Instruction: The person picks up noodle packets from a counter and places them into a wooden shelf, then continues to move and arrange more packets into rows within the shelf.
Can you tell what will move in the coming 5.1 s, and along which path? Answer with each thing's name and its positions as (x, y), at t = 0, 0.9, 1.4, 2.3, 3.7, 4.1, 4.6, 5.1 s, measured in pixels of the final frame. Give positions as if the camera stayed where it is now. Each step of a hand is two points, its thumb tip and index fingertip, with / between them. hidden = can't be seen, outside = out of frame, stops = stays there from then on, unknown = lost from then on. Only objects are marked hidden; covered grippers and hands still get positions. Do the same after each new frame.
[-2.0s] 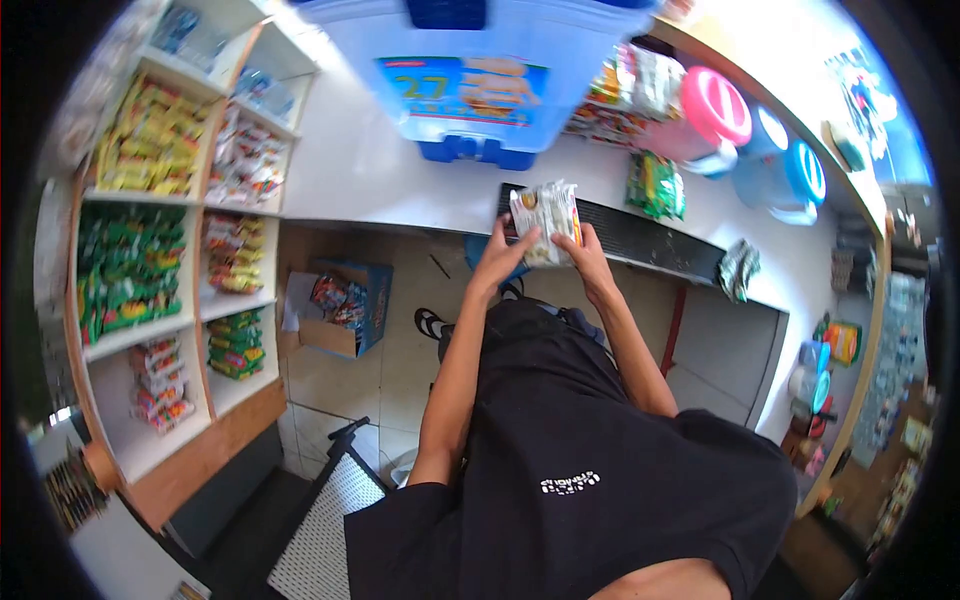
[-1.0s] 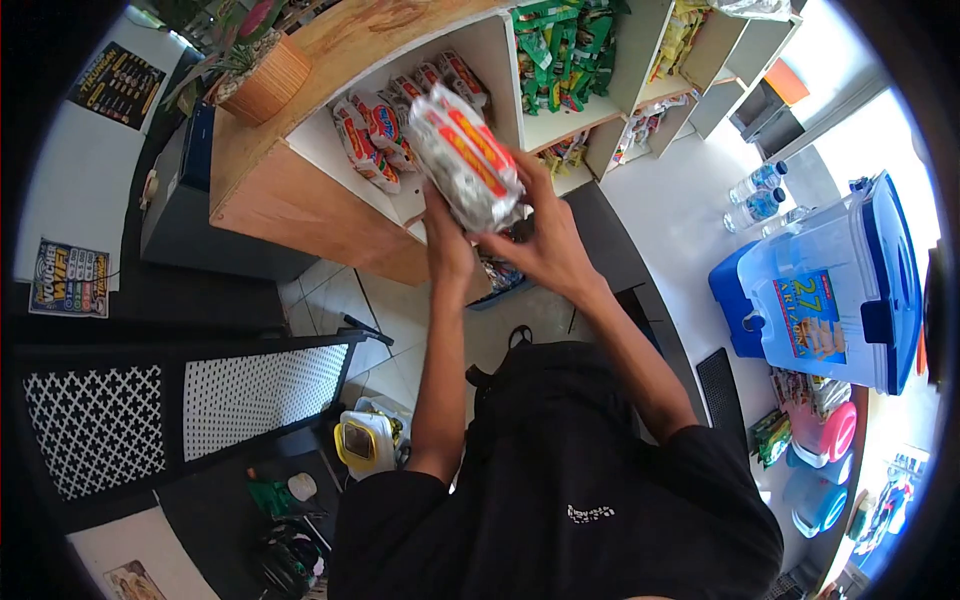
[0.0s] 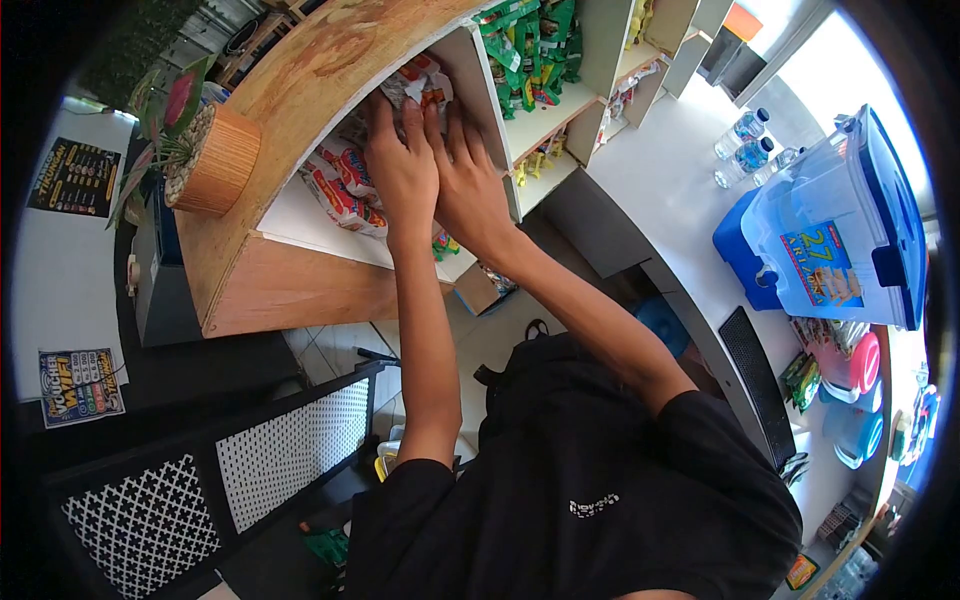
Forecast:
stack of white noodle packets: (415, 90) (418, 120) (418, 120) (418, 120) (418, 120) (418, 120) hidden hidden
stack of white noodle packets: (847, 333) (847, 333) (847, 333) (857, 324) (778, 346) (649, 269) (389, 169) (362, 134)
left hand: (414, 101)/(374, 79) (544, 247)/(535, 219) (703, 342)/(700, 335) (837, 330)/(851, 310) (779, 353)/(771, 318) (638, 300)/(604, 272) (442, 238)/(355, 195) (378, 153)/(323, 142)
right hand: (431, 173)/(431, 114) (577, 255)/(577, 238) (749, 384)/(744, 378) (857, 339)/(850, 344) (769, 373)/(781, 351) (650, 321)/(675, 263) (416, 251)/(421, 134) (393, 144)/(385, 105)

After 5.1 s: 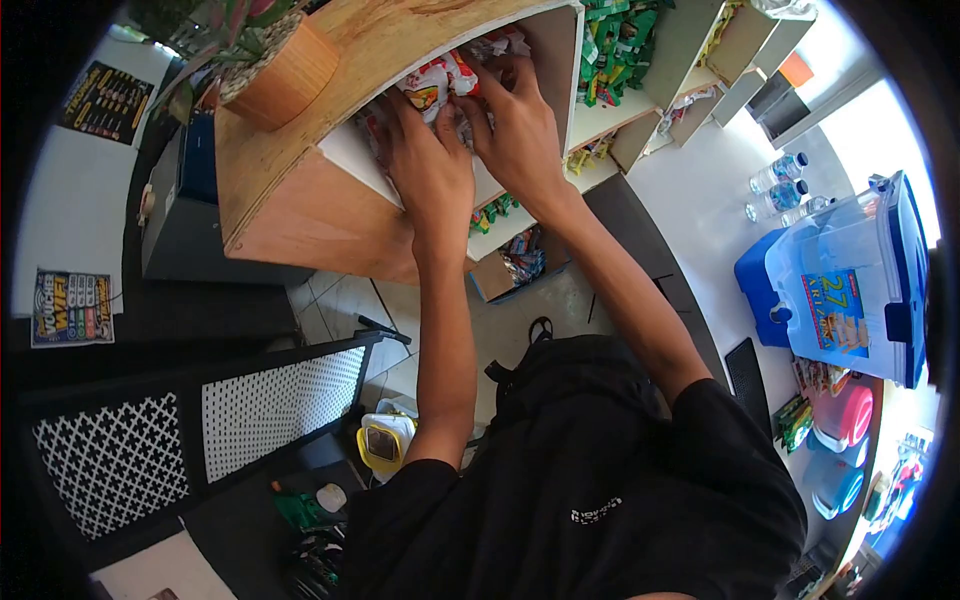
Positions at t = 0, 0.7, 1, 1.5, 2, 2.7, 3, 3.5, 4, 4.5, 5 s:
stack of white and orange noodle packets: (823, 374) (823, 374) (823, 374) (823, 374) (842, 343) (837, 357) (810, 399) (737, 358) (598, 244) (463, 181) (399, 121)
left hand: (448, 107)/(393, 85) (473, 123)/(396, 107) (611, 250)/(605, 223) (780, 390)/(783, 380) (839, 352)/(833, 347) (835, 357)/(832, 354) (815, 411)/(809, 383) (742, 379)/(728, 344) (625, 305)/(587, 263) (427, 224)/(403, 175) (490, 213)/(412, 192)
right hand: (465, 103)/(467, 62) (581, 175)/(581, 156) (699, 298)/(697, 292) (792, 410)/(789, 403) (846, 361)/(844, 360) (839, 381)/(842, 377) (824, 424)/(825, 409) (765, 384)/(765, 352) (633, 310)/(651, 232) (475, 247)/(499, 139) (404, 177)/(439, 81)

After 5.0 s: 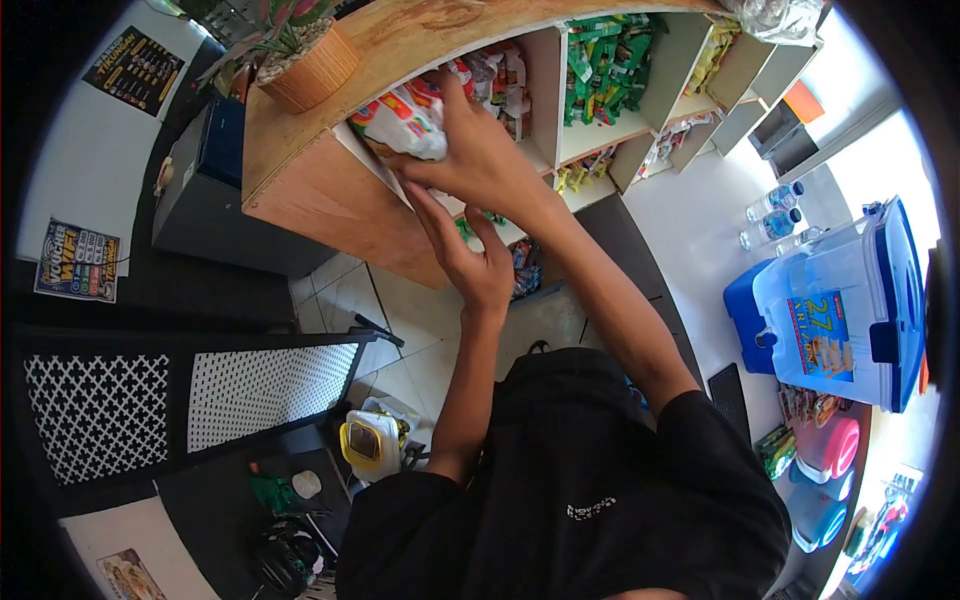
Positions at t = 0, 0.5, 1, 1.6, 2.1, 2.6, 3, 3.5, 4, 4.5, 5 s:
stack of white and orange noodle packets: (405, 120) (401, 118) (392, 113) (393, 105) (404, 103) (417, 90) (410, 98) (402, 100) (403, 103) (417, 114) (417, 114)
left hand: (475, 206)/(408, 180) (426, 154)/(371, 130) (482, 152)/(413, 122) (467, 136)/(405, 106) (432, 114)/(407, 78) (434, 86)/(397, 70) (442, 91)/(407, 82) (428, 98)/(396, 80) (432, 110)/(398, 83) (448, 118)/(404, 92) (625, 328)/(614, 302)
right hand: (403, 167)/(443, 88) (433, 122)/(434, 89) (419, 133)/(430, 91) (425, 109)/(438, 88) (432, 77)/(432, 67) (454, 96)/(452, 89) (444, 82)/(442, 76) (411, 71)/(403, 69) (405, 69)/(396, 57) (494, 147)/(481, 111) (727, 425)/(722, 420)

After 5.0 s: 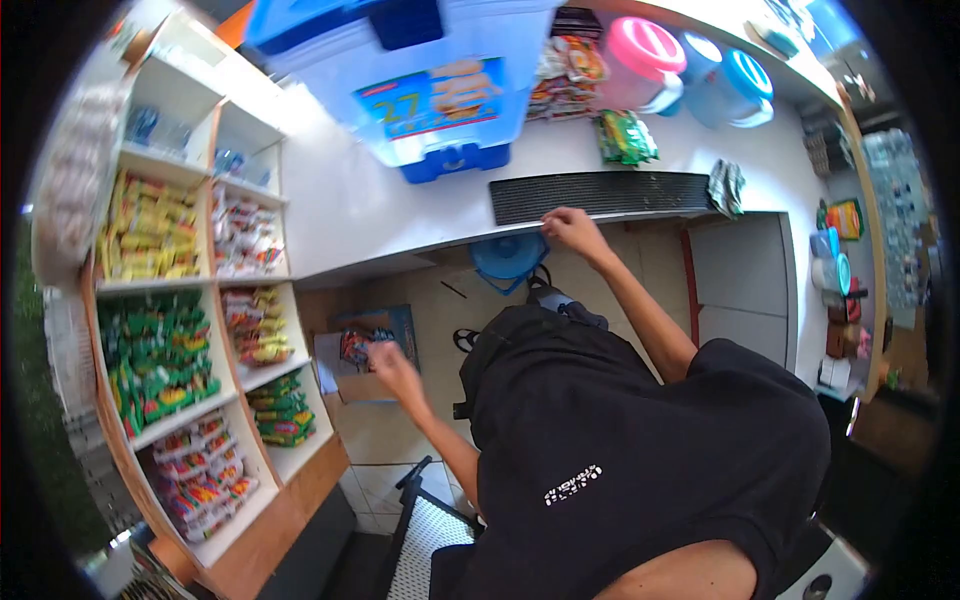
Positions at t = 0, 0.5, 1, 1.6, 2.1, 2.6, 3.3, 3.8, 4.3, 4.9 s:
stack of green noodle packets: (626, 138) (626, 138) (616, 137) (549, 176) (541, 178) (426, 288) (278, 412) (281, 408) stops
left hand: (390, 342)/(369, 339) (591, 169)/(585, 168) (620, 132)/(605, 126) (557, 179)/(529, 179) (548, 195)/(523, 188) (430, 306)/(419, 300) (282, 412)/(273, 410) (265, 405)/(260, 403) (288, 416)/(280, 418) (491, 245)/(491, 238)
right hand: (548, 220)/(543, 222) (655, 145)/(668, 142) (632, 132)/(633, 136) (567, 172)/(568, 163) (552, 188)/(555, 161) (435, 306)/(418, 267) (271, 424)/(250, 399) (269, 419)/(255, 401) (343, 374)/(338, 362) (564, 196)/(561, 194)

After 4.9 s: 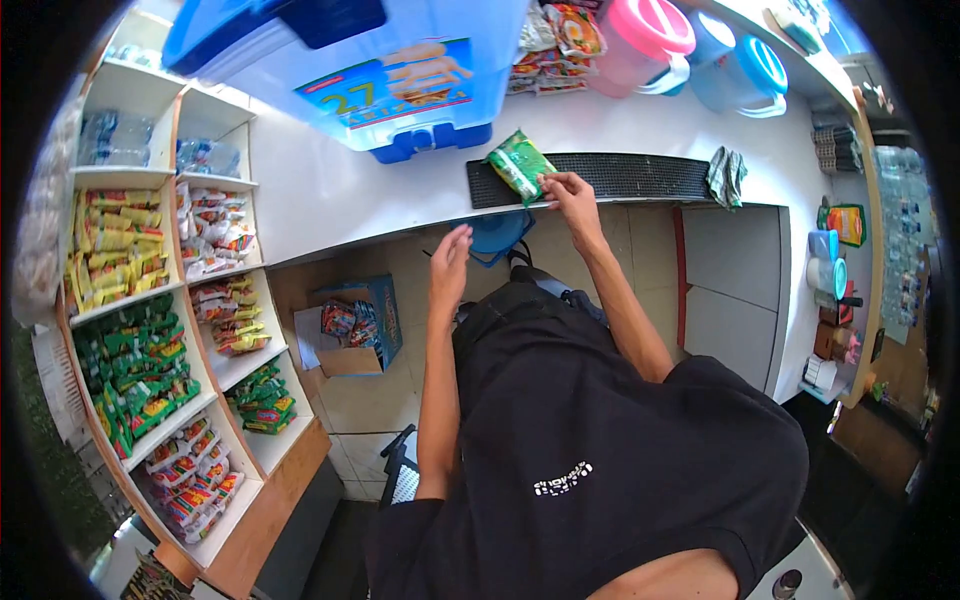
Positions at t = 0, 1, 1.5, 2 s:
single green noodle packet: (522, 165) (421, 220) (307, 392) (259, 402)
left hand: (464, 237)/(466, 226) (435, 252)/(419, 237) (307, 407)/(308, 399) (245, 405)/(247, 402)
right hand: (547, 183)/(545, 179) (448, 227)/(446, 216) (340, 406)/(322, 402) (324, 401)/(318, 395)

